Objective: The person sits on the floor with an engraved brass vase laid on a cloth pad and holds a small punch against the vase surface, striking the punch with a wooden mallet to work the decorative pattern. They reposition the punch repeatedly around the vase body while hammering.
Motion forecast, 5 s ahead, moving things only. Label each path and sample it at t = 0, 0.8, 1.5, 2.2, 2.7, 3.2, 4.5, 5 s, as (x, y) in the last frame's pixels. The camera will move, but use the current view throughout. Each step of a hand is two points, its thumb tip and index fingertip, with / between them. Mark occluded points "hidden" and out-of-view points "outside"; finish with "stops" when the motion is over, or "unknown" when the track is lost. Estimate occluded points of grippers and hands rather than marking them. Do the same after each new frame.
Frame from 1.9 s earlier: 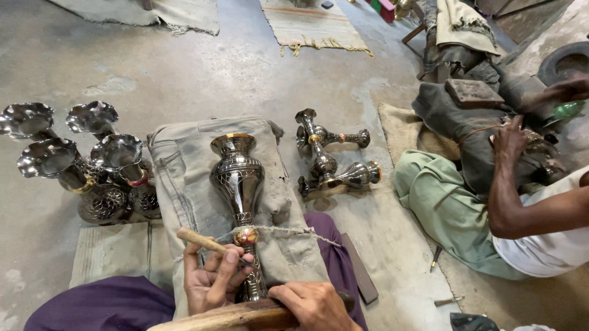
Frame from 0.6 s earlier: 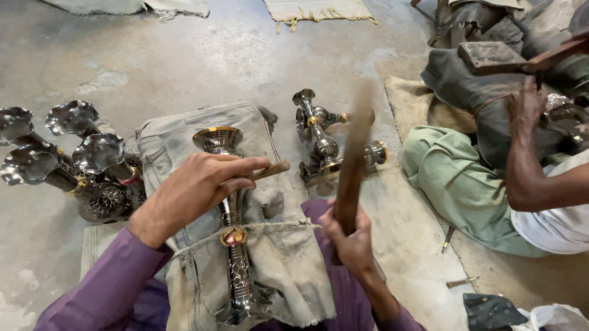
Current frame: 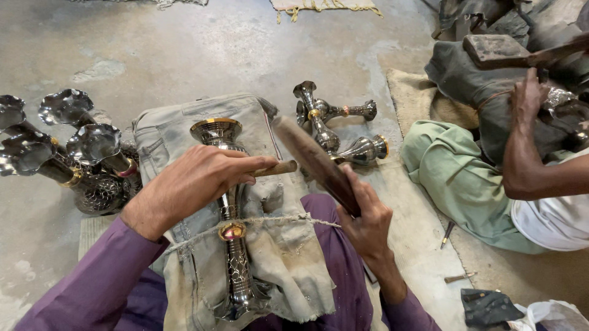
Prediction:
small wooden-handled punch: (264, 171) (229, 163) (238, 159) (259, 156) (270, 175) (270, 176) (253, 153) (238, 153)
flat wooden mallet stick: (320, 168) (301, 119) (291, 139) (339, 161) (331, 172) (326, 180) (359, 118) (283, 134)
left hand: (251, 179)/(277, 162) (229, 174)/(224, 146) (235, 174)/(235, 144) (248, 170)/(268, 145) (255, 176)/(284, 161) (247, 170)/(281, 161) (246, 169)/(255, 138) (236, 165)/(234, 135)
right hand: (339, 203)/(348, 168) (349, 165)/(350, 113) (345, 162)/(340, 130) (331, 212)/(361, 179) (309, 207)/(317, 205) (308, 205)/(318, 202) (335, 177)/(358, 149) (344, 168)/(333, 130)

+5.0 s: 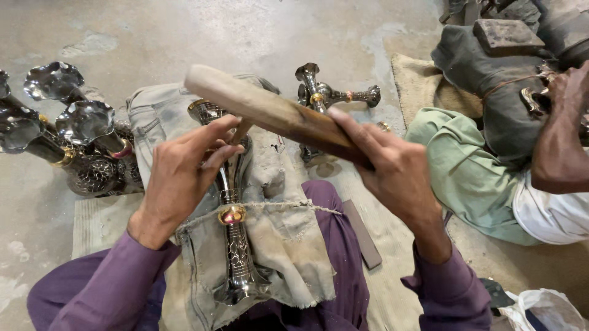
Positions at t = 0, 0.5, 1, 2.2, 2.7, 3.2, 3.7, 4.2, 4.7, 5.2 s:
small wooden-handled punch: (238, 136) (215, 140) (210, 140) (206, 144) (214, 140) (226, 136) (254, 138) (264, 149) (253, 142) (252, 146)
flat wooden mallet stick: (285, 118) (224, 96) (208, 99) (199, 95) (218, 66) (258, 64) (347, 86) (370, 130) (328, 140) (293, 150)
left hand: (236, 149)/(234, 116) (223, 150)/(208, 120) (221, 153)/(202, 125) (221, 151)/(196, 133) (222, 150)/(205, 124) (228, 149)/(220, 118) (244, 154)/(258, 124) (243, 156)/(270, 140) (245, 156)/(258, 124) (245, 163)/(262, 129)
right hand: (347, 155)/(337, 114) (314, 115)/(285, 80) (321, 122)/(284, 85) (315, 117)/(291, 75) (312, 116)/(303, 80) (322, 125)/(317, 94) (329, 155)/(337, 128) (326, 181)/(334, 168) (322, 183)/(335, 165) (330, 184)/(322, 147)

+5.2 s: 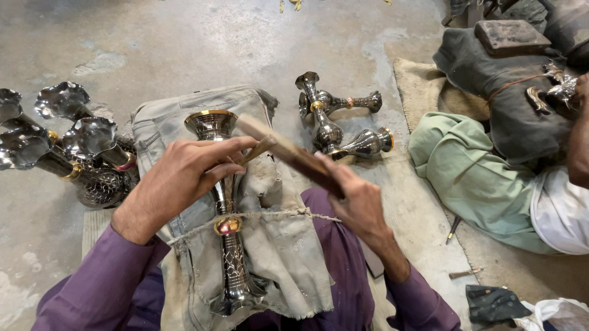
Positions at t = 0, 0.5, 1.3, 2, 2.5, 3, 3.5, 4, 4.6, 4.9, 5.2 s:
small wooden-handled punch: (250, 155) (252, 161) (215, 161) (199, 168) (213, 161) (220, 158) (243, 154) (264, 164) (262, 157) (267, 164) (271, 180)
flat wooden mallet stick: (294, 158) (305, 148) (265, 129) (195, 115) (249, 113) (255, 122) (282, 121) (313, 148) (357, 174) (373, 192) (364, 179)
left hand: (243, 173)/(259, 139) (241, 178)/(257, 146) (219, 169)/(210, 142) (215, 174)/(187, 152) (220, 169)/(204, 144) (223, 171)/(212, 142) (239, 169)/(238, 138) (244, 177)/(269, 154) (249, 172)/(272, 149) (252, 176)/(278, 155) (251, 170)/(285, 167)
right hand: (332, 191)/(322, 154) (342, 178)/(338, 143) (319, 133)/(296, 105) (287, 124)/(250, 91) (306, 127)/(283, 92) (310, 130)/(290, 98) (337, 150)/(329, 116) (334, 190)/(340, 160) (336, 205)/(342, 188) (322, 218)/(327, 221) (332, 203)/(345, 196)

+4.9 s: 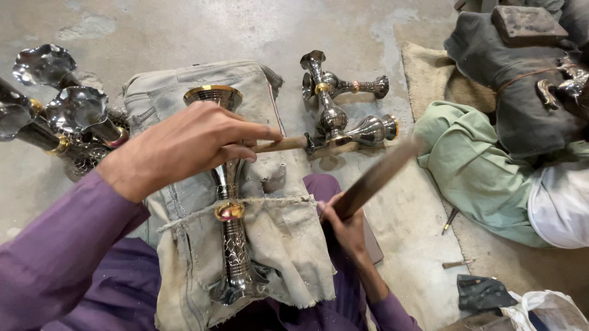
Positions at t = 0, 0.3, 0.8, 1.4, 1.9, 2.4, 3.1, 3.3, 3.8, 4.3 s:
small wooden-handled punch: (271, 147) (274, 164) (276, 179) (278, 185) (279, 176) (276, 163) (248, 138) (245, 134) (230, 134) (210, 134)
flat wooden mallet stick: (375, 181) (366, 168) (366, 229) (320, 207) (349, 202) (389, 182) (323, 118) (382, 69) (283, 104) (260, 95)
left hand: (254, 159)/(282, 138) (253, 153)/(288, 151) (259, 165)/(298, 165) (253, 168)/(293, 173) (251, 163)/(292, 161) (235, 150)/(289, 145) (240, 152)/(253, 125) (233, 151)/(240, 117) (226, 146)/(220, 116) (217, 143)/(200, 119)
right hand: (321, 205)/(325, 208) (332, 190)/(346, 183) (318, 167)/(333, 171) (321, 166)/(330, 173) (331, 163)/(341, 166) (344, 155)/(357, 154) (358, 148)/(370, 122) (358, 141)/(397, 96) (364, 110)/(337, 79) (320, 82)/(271, 53)

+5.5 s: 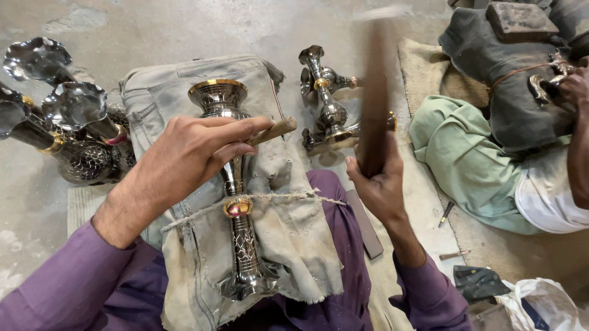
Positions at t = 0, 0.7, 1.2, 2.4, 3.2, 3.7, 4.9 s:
small wooden-handled punch: (264, 136) (277, 156) (279, 143) (284, 160) (273, 134) (234, 129) (262, 129)
flat wooden mallet stick: (375, 101) (357, 165) (351, 162) (326, 170) (332, 128) (343, 80) (302, 109)
left hand: (252, 154)/(269, 122) (247, 149)/(292, 147) (262, 156)/(281, 139) (260, 151)/(295, 149) (256, 141)/(274, 123) (237, 140)/(228, 107) (253, 149)/(260, 117)
right hand: (349, 156)/(365, 137) (351, 183)/(365, 168) (338, 181)/(347, 174) (318, 170)/(325, 164) (343, 166)/(349, 141) (359, 123)/(368, 80) (349, 143)/(348, 113)

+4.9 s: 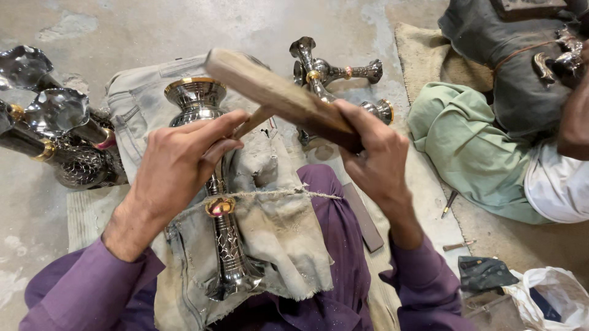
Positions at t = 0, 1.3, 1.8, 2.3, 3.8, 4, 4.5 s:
small wooden-handled punch: (248, 126) (267, 158) (175, 72) (193, 89) (231, 84) (241, 88) (267, 108)
flat wooden mallet stick: (290, 103) (357, 164) (368, 181) (338, 53) (286, 35) (301, 56) (339, 95)
left hand: (240, 147)/(245, 114) (241, 156)/(275, 143) (199, 101)/(171, 62) (215, 107)/(184, 73) (236, 106)/(230, 68) (238, 111)/(243, 70) (252, 127)/(274, 99)
right hand: (341, 136)/(337, 104) (318, 188)/(332, 176) (321, 201)/(328, 195) (342, 129)/(358, 79) (362, 88)/(340, 29) (362, 118)/(347, 58) (356, 155)/(366, 106)

